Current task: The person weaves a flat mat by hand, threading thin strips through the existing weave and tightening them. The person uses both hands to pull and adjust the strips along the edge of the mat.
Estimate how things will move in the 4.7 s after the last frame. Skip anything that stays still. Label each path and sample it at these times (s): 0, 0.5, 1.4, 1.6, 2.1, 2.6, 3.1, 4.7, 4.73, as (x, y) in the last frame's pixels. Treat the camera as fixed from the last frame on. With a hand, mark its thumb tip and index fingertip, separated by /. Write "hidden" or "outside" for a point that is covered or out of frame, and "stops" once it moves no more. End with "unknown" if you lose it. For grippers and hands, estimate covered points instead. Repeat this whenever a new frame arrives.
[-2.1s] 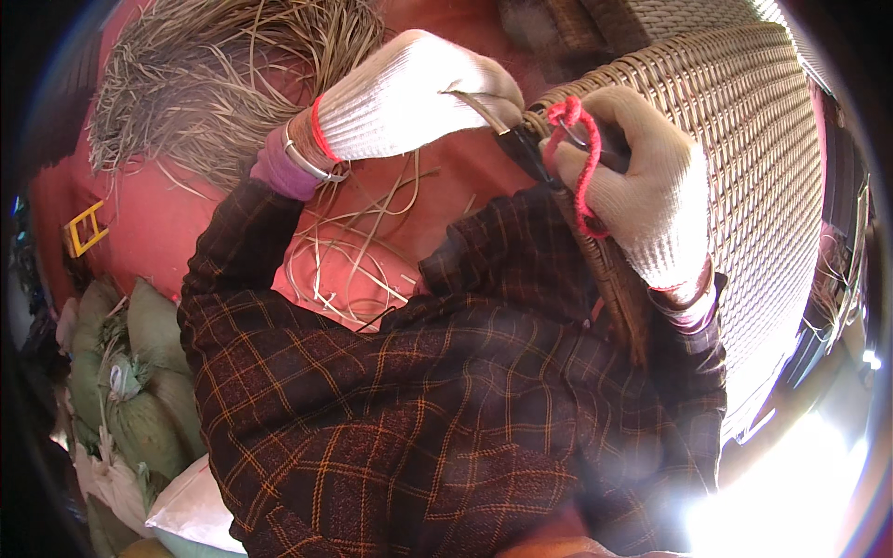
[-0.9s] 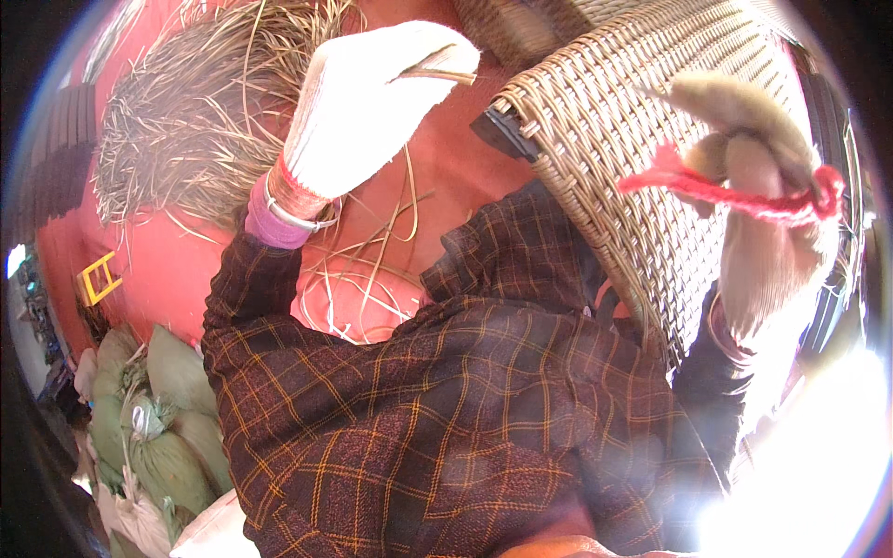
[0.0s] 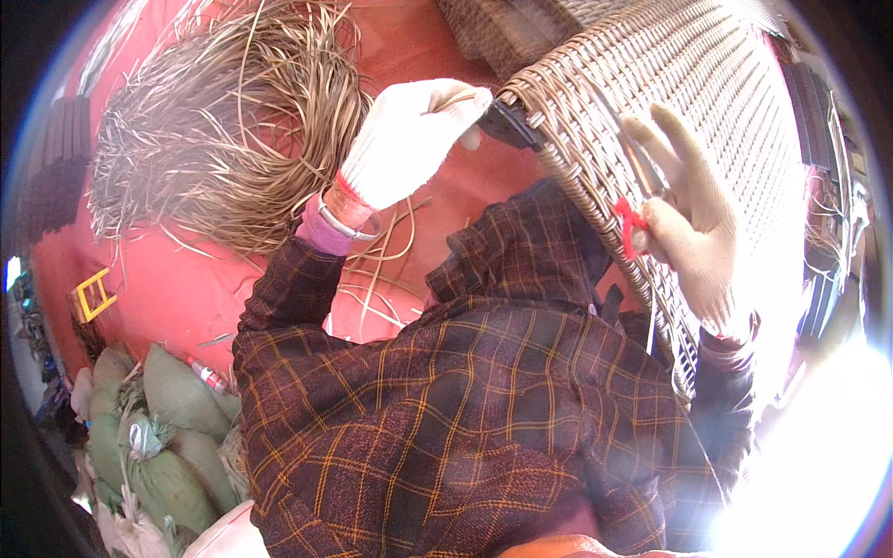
woven wicker panel: (677, 119) (669, 143) (668, 130) (676, 139) (697, 137) (714, 126) (701, 127) (714, 114) (716, 115)
metal weaving tool with red cord loop: (645, 188) (591, 187) (566, 165) (559, 150) (546, 124) (548, 127) (552, 152) (567, 157) (568, 157)
small bunch of thin tan strips: (453, 100) (457, 104) (467, 117) (471, 120) (469, 114) (465, 111) (495, 117) (514, 90) (517, 93)
left hand: (478, 103)/(481, 107) (488, 106)/(495, 131) (482, 110)/(504, 123) (490, 116)/(499, 119) (488, 125)/(491, 133) (452, 101)/(452, 87) (493, 141)/(501, 115) (457, 78)/(491, 69) (470, 80)/(488, 71)
right hand: (656, 211)/(660, 114) (625, 226)/(596, 203) (588, 192)/(564, 207) (586, 177)/(561, 192) (567, 145)/(557, 167) (593, 115)/(598, 97) (533, 131)/(533, 124) (560, 124)/(576, 165) (554, 120)/(573, 160)

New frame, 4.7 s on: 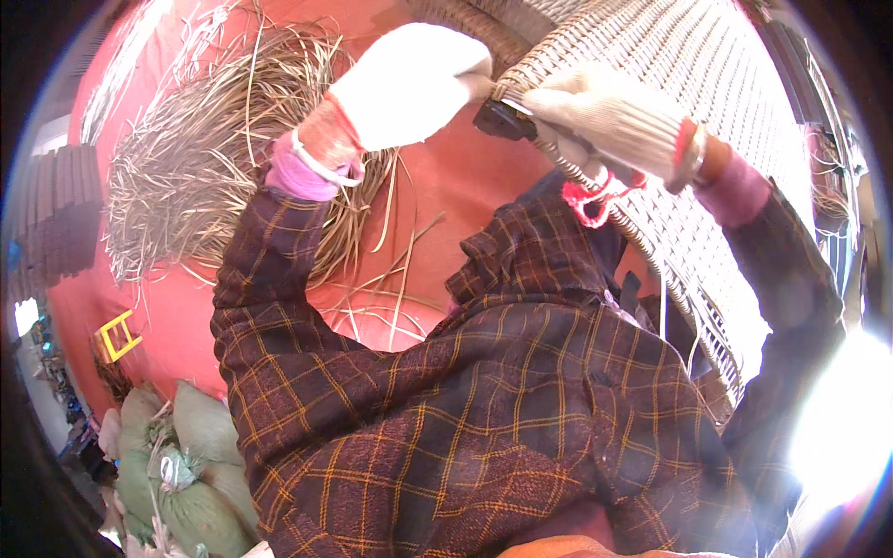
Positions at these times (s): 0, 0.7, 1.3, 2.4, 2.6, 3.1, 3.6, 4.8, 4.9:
woven wicker panel: (684, 77) (717, 157) (684, 155) (677, 129) (679, 129) (676, 126) (697, 131) (706, 208) (704, 206)
metal weaving tool with red cord loop: (558, 145) (671, 196) (596, 203) (571, 146) (566, 141) (566, 139) (594, 177) (624, 232) (625, 232)
small bunch of thin tan strips: (502, 95) (609, 140) (551, 83) (526, 99) (506, 107) (500, 104) (545, 105) (614, 106) (612, 110)
left hand: (458, 90)/(474, 79) (539, 98)/(576, 95) (490, 85)/(505, 79) (471, 105)/(495, 87) (455, 106)/(488, 94) (464, 103)/(486, 92) (535, 108)/(520, 105) (549, 107)/(555, 106) (549, 114)/(559, 114)
right hand: (539, 112)/(564, 148) (675, 207)/(659, 242) (608, 222)/(598, 246) (582, 144)/(582, 175) (576, 156)/(583, 183) (578, 152)/(591, 172) (561, 148)/(548, 159) (626, 236)/(615, 261) (628, 240)/(617, 263)

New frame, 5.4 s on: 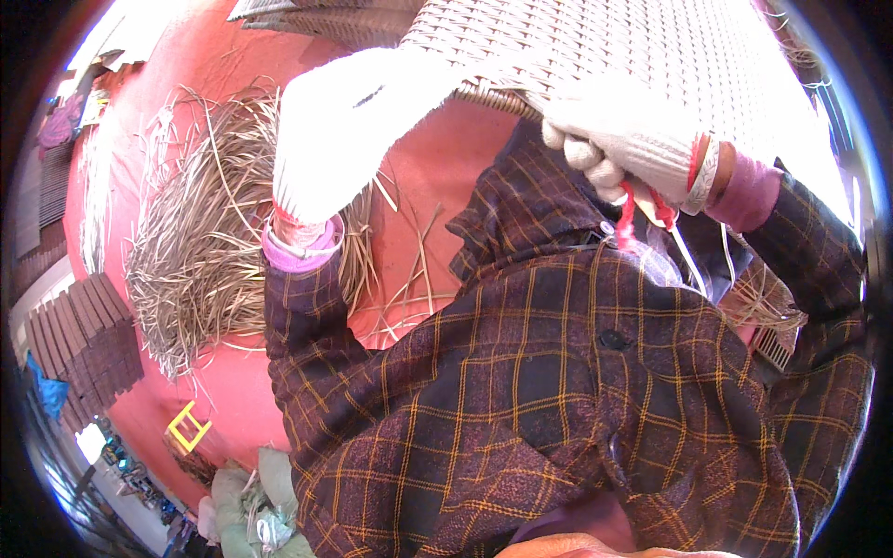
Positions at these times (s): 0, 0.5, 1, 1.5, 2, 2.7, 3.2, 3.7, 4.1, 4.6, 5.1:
woven wicker panel: (621, 56) (609, 63) (603, 55) (611, 54) (612, 51) (609, 49) (610, 47) (607, 55) (613, 52) (626, 65) (669, 101)
metal weaving tool with red cord loop: (558, 119) (563, 129) (554, 114) (556, 109) (553, 105) (549, 101) (546, 105) (562, 112) (561, 106) (595, 127) (707, 199)
small bunch of thin tan strips: (481, 70) (484, 76) (484, 97) (487, 93) (498, 88) (492, 84) (496, 82) (502, 81) (512, 80) (511, 77) (630, 75)
left hand: (420, 104)/(436, 82) (422, 112)/(435, 89) (435, 120)/(454, 102) (446, 106)/(464, 91) (423, 107)/(465, 78) (436, 103)/(466, 85) (444, 98)/(475, 79) (445, 102)/(480, 80) (456, 95)/(490, 77) (474, 64)/(497, 44) (557, 110)/(588, 94)
right hand: (550, 114)/(564, 146) (570, 136)/(576, 171) (568, 124)/(577, 147) (573, 126)/(578, 115) (564, 112)/(578, 109) (563, 107)/(566, 98) (561, 117)/(563, 110) (585, 138)/(573, 119) (572, 125)/(569, 115) (609, 124)/(617, 153) (698, 188)/(683, 221)

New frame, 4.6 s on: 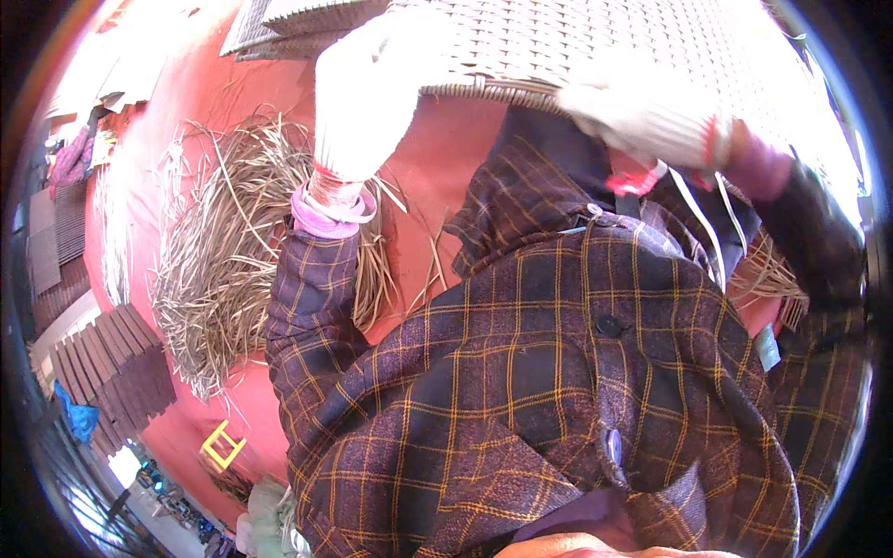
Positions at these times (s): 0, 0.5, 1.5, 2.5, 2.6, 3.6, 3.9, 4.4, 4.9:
woven wicker panel: (579, 35) (622, 58) (580, 39) (568, 31) stops
metal weaving tool with red cord loop: (565, 105) (687, 154) (591, 103) (554, 96) stops
small bunch of thin tan strips: (467, 70) (576, 42) (503, 76) (478, 79) (479, 82) (502, 91) (503, 90) (514, 90) (538, 82)
left hand: (430, 64)/(447, 42) (508, 92)/(536, 70) (427, 101)/(450, 77) (420, 101)/(442, 85) (426, 106)/(445, 90) (448, 124)/(477, 93) (446, 130)/(480, 99) (475, 123)/(486, 110) (523, 102)/(514, 93)
right hand: (578, 99)/(593, 127) (675, 144)/(666, 183) (603, 110)/(622, 138) (573, 115)/(592, 121) (566, 109)/(582, 103) (559, 99)/(583, 105) (563, 102)/(586, 110) (563, 104)/(582, 114) (559, 114)/(545, 98)

